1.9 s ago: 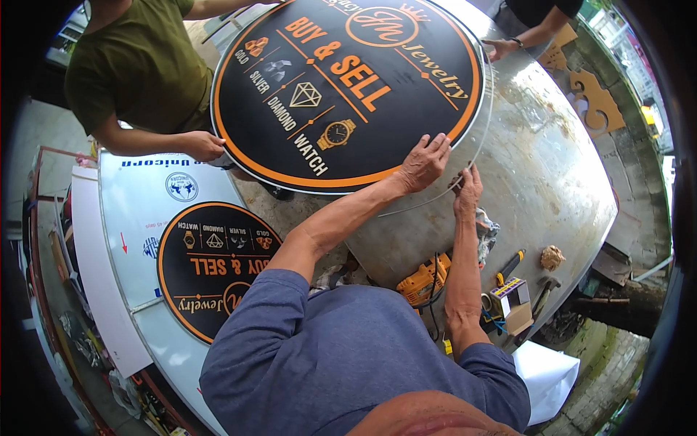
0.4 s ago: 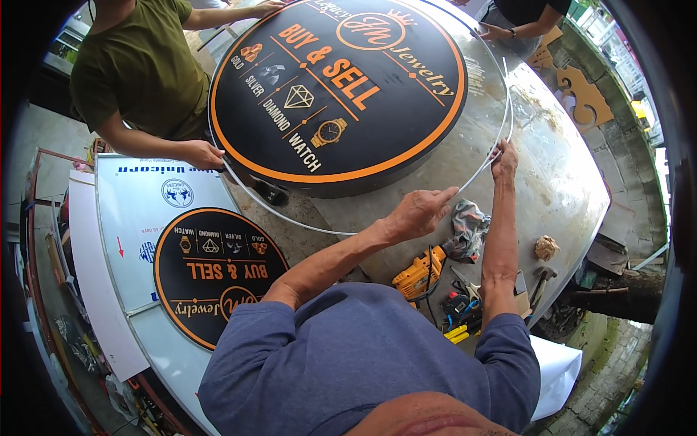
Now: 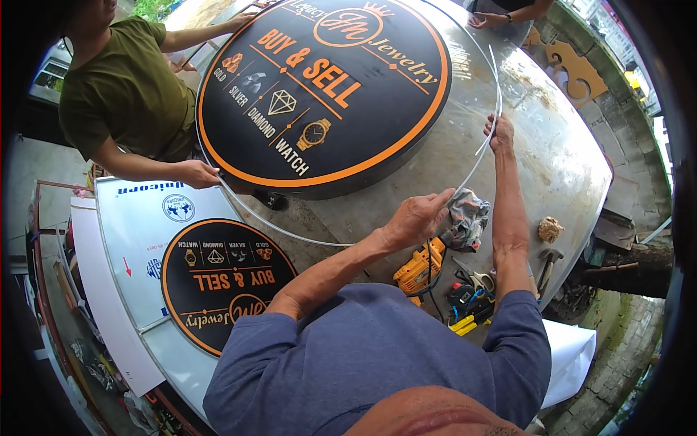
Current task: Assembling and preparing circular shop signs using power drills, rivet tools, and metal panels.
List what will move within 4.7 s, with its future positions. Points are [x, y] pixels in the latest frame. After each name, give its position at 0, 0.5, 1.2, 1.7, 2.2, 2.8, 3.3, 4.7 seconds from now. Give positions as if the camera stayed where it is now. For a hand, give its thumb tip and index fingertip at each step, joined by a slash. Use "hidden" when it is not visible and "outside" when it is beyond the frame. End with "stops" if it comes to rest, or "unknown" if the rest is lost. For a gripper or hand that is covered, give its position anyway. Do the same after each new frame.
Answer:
thin curved aluminum trim strip: [346, 244] [351, 258] [360, 257] [365, 259] [366, 266] [374, 248] [373, 235] [350, 202]
left hand: [446, 214]/[452, 191] [455, 220]/[459, 196] [460, 220]/[466, 196] [457, 229]/[464, 205] [455, 243]/[464, 222] [460, 218]/[467, 194] [475, 208]/[480, 188] [210, 162]/[218, 162]
right hand: [491, 111]/[491, 110] [491, 77]/[491, 77] [499, 61]/[498, 61] [505, 53]/[499, 53] [508, 52]/[507, 54] [530, 94]/[525, 99] [493, 192]/[488, 183] [466, 120]/[463, 122]

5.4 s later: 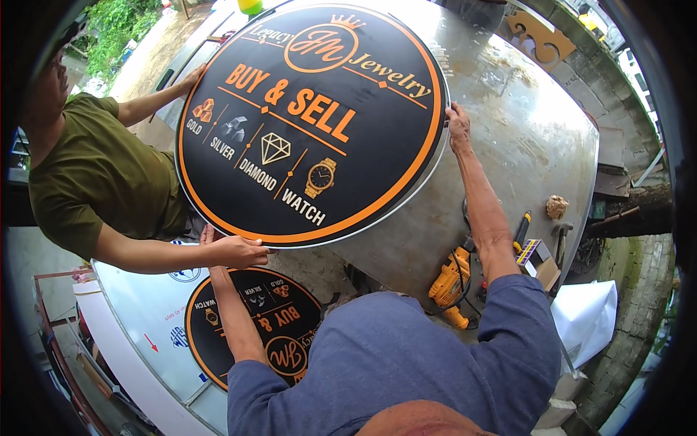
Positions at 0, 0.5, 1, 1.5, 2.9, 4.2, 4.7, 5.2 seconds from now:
thin curved aluminum trim strip: [381, 219] [368, 227] [365, 224] [379, 218] [383, 217] [392, 211] [363, 226] [357, 213]
left hand: [223, 236]/[226, 233] [221, 224]/[239, 226] [249, 244]/[255, 237] [259, 248]/[261, 241] [253, 254]/[260, 248] [255, 255]/[258, 250] [300, 283]/[302, 284] [445, 166]/[462, 134]
right hand: [447, 108]/[446, 101] [446, 105]/[444, 96] [443, 99]/[444, 92] [445, 99]/[447, 94] [439, 78]/[438, 68] [440, 74]/[439, 66] [448, 86]/[446, 88] [434, 74]/[431, 74]

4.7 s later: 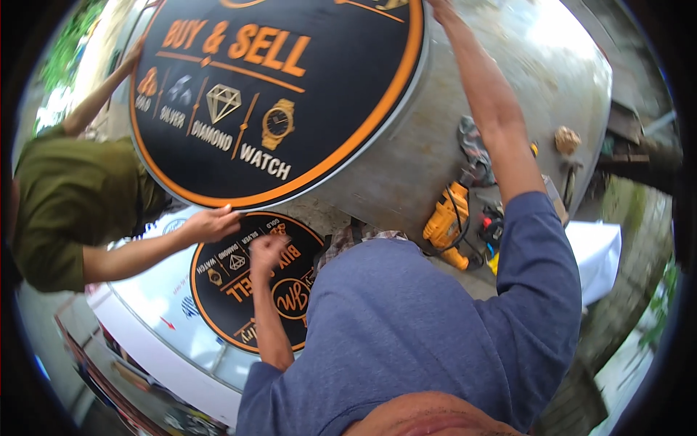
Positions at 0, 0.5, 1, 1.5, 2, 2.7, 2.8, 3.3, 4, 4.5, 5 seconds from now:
thin curved aluminum trim strip: [348, 160] [340, 148] [341, 162] [317, 151] [339, 108] hidden hidden hidden hidden hidden [343, 104]
left hand: [285, 237]/[287, 237] [437, 94]/[458, 56] [396, 78]/[413, 43] [415, 68]/[431, 40] [412, 57]/[418, 50] [445, 185]/[466, 167] [451, 202]/[470, 185] [461, 234]/[477, 220] [491, 268]/[503, 262] [501, 250]/[513, 246] [423, 76]/[438, 62]
right hand: outside/[434, 1] outside [441, 21]/[436, 16] [457, 274]/[459, 271] [397, 404]/[400, 406] outside outside outside outside outside outside

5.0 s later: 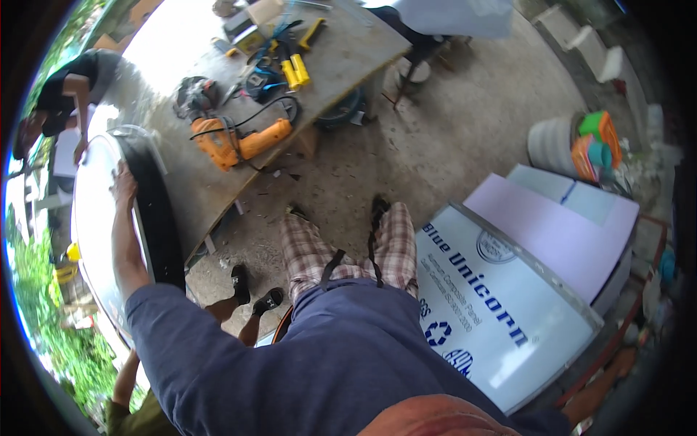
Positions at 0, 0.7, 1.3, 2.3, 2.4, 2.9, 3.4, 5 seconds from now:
thin curved aluminum trim strip: [142, 234] [155, 257] [96, 180] [142, 276] [141, 276] [161, 261] [180, 215] [151, 243]
short yellow pencil: hidden hidden [120, 112] [134, 136] [133, 135] [127, 132] stops
left hand: [125, 178]/[122, 164] [121, 199]/[117, 187] [126, 200]/[116, 188] [124, 214]/[114, 200] [123, 213]/[113, 199] [122, 211]/[113, 200] [158, 324]/[160, 323] [174, 220]/[174, 206]
right hand: [625, 346]/[625, 343] [644, 263]/[647, 262] [133, 107]/[135, 105] [141, 125]/[142, 124] [138, 125]/[140, 123] [100, 168]/[103, 164] stops

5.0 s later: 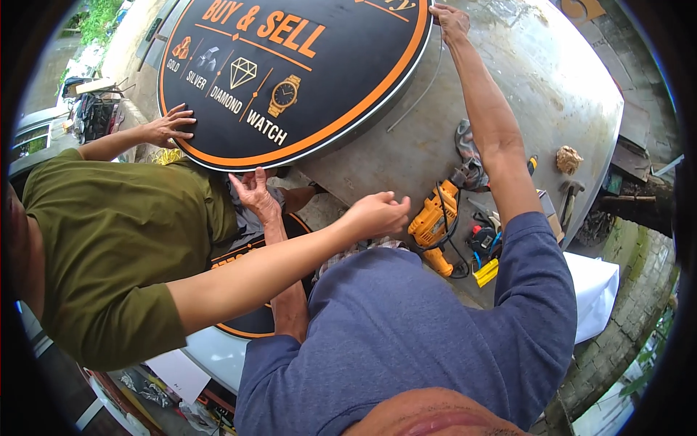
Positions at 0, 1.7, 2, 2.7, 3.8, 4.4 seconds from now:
thin curved aluminum trim strip: [343, 133] [334, 135] [296, 170] [345, 124] [319, 143] [328, 145]
left hand: [382, 199]/[397, 201] [396, 171]/[420, 189] [333, 177]/[380, 192] [273, 159]/[225, 166] [201, 158]/[193, 158] [198, 149]/[194, 148]
right hand: [428, 6]/[431, 4] [514, 197]/[509, 191] [502, 81]/[494, 71] [412, 50]/[412, 47] [428, 50]/[429, 49] [430, 56]/[428, 54]

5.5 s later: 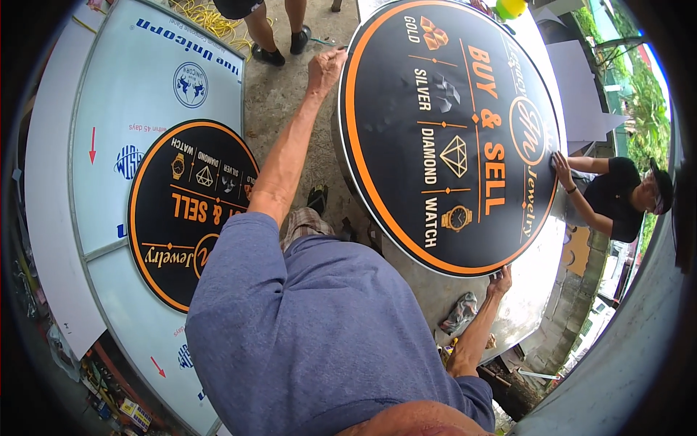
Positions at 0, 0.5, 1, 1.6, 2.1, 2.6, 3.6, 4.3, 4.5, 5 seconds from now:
thin curved aluminum trim strip: [376, 215] [356, 216] [355, 219] [372, 220] [384, 228] [373, 211] [398, 237] [406, 233] [408, 238] [401, 224]
left hand: [343, 49]/[344, 49] [354, 30]/[354, 25] [362, 29]/[362, 22] [350, 61]/[345, 50] [344, 87]/[335, 73] [325, 117]/[318, 103] [357, 192]/[334, 140] [362, 195]/[331, 138] [368, 202]/[339, 146] [347, 205]/[340, 194]
right hand: [506, 266]/[509, 259] [505, 269]/[508, 265] [505, 269]/[509, 265] [506, 269]/[509, 264] [509, 263]/[507, 256] [507, 263]/[507, 257] [502, 254]/[507, 251] [409, 368]/[408, 371] [409, 371]/[405, 370] [393, 378]/[391, 375]

